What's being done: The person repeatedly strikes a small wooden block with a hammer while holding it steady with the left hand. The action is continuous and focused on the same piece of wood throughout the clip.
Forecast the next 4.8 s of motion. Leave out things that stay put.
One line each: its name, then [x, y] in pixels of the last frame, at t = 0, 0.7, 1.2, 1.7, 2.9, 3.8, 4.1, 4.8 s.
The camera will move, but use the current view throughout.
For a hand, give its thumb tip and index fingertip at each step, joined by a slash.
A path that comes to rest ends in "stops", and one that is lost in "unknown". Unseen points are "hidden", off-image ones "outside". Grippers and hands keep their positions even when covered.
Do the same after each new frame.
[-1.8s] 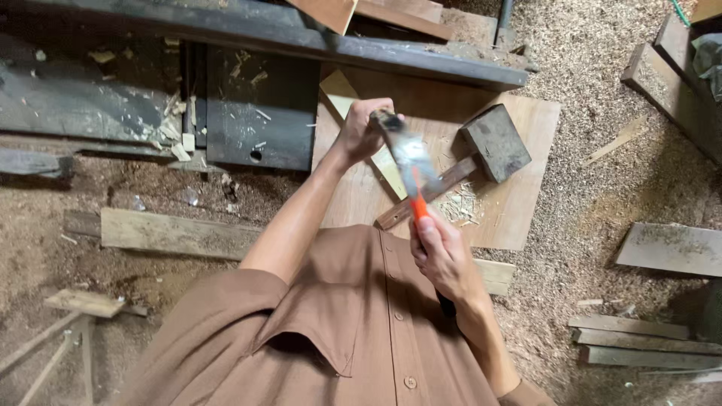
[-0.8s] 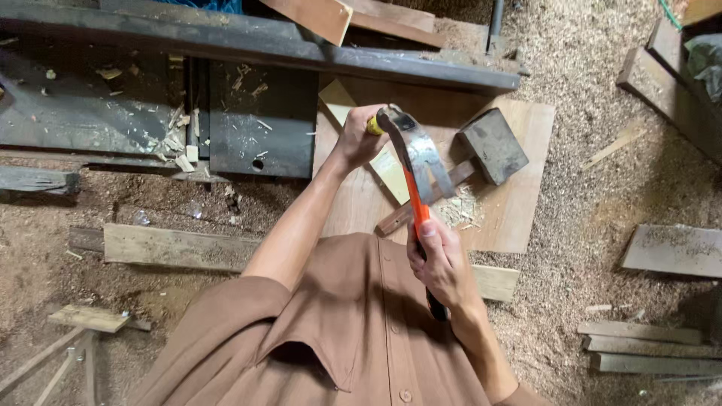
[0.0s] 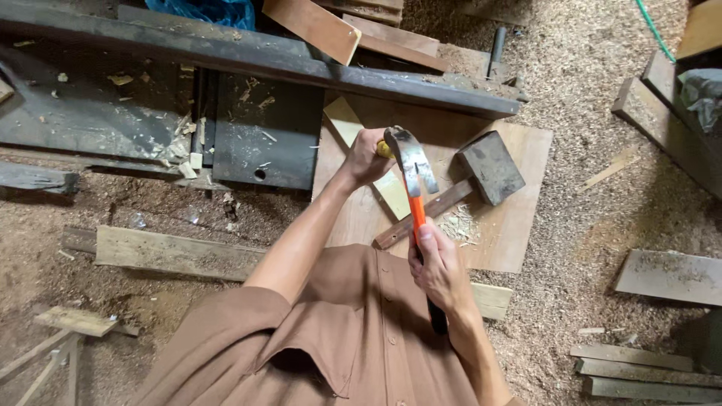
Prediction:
claw hammer with orange and black handle: [417, 210] [419, 224] [413, 211] [409, 210] [425, 213] [436, 208] stops
yellow-handled chisel: [382, 149] [380, 142] [381, 137] [395, 132] [384, 141] stops
left hand: [403, 149]/[406, 145] [403, 140]/[387, 148] [401, 139]/[389, 143] [405, 139]/[391, 147] [407, 141]/[395, 143] stops
right hand: [426, 230]/[414, 252] [427, 238]/[415, 258] [421, 232]/[413, 253] [416, 227]/[410, 247] [436, 228]/[420, 252] [443, 227]/[426, 244] stops

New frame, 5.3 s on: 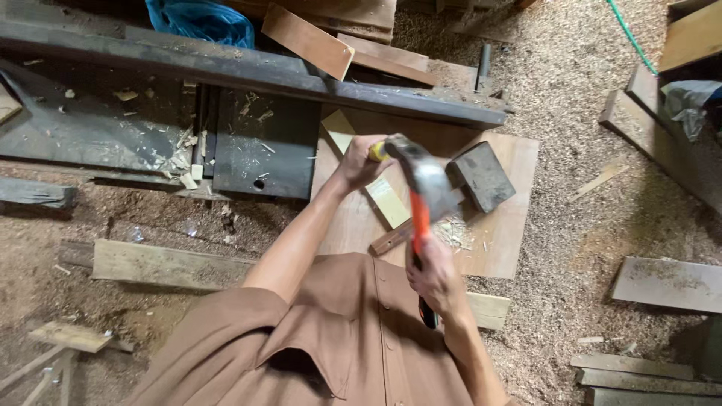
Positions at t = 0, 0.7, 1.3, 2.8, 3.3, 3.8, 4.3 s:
claw hammer with orange and black handle: [421, 221] [423, 222] [419, 219] [421, 220] [418, 224] [411, 204] [412, 210]
right hand: [425, 233]/[414, 258] [431, 236]/[412, 262] [424, 233]/[410, 262] [430, 233]/[413, 259] [413, 229]/[412, 232] [409, 225]/[419, 230] [406, 229]/[419, 230]

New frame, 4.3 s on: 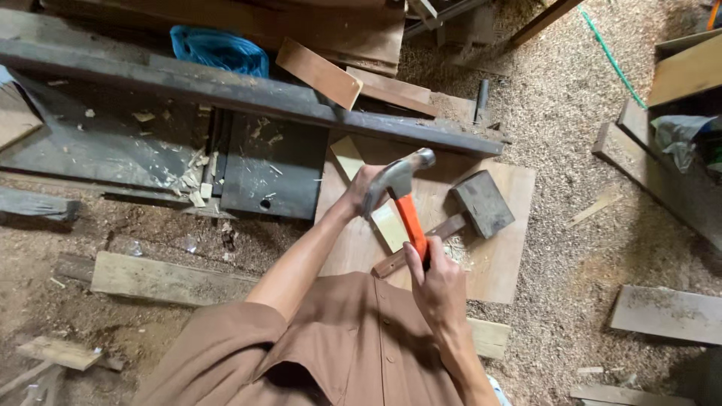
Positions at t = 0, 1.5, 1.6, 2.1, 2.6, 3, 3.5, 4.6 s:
claw hammer with orange and black handle: [414, 229] [413, 232] [419, 241] [433, 241] [429, 237] [421, 231] stops
yellow-handled chisel: hidden [377, 177] [377, 179] [369, 160] [376, 167] [380, 161] [391, 171] [378, 173]
left hand: [394, 182]/[400, 178] [394, 180]/[391, 182] [395, 182]/[392, 181] [390, 165]/[381, 174] [392, 173]/[384, 173] [397, 177]/[391, 176] [404, 182]/[396, 180] [395, 173]/[386, 174]
right hand: [408, 248]/[421, 249] [424, 248]/[416, 279] [428, 253]/[418, 277] [445, 258]/[426, 284] [435, 255]/[424, 280] [424, 250]/[413, 277] [425, 255]/[413, 282] [434, 247]/[423, 277]

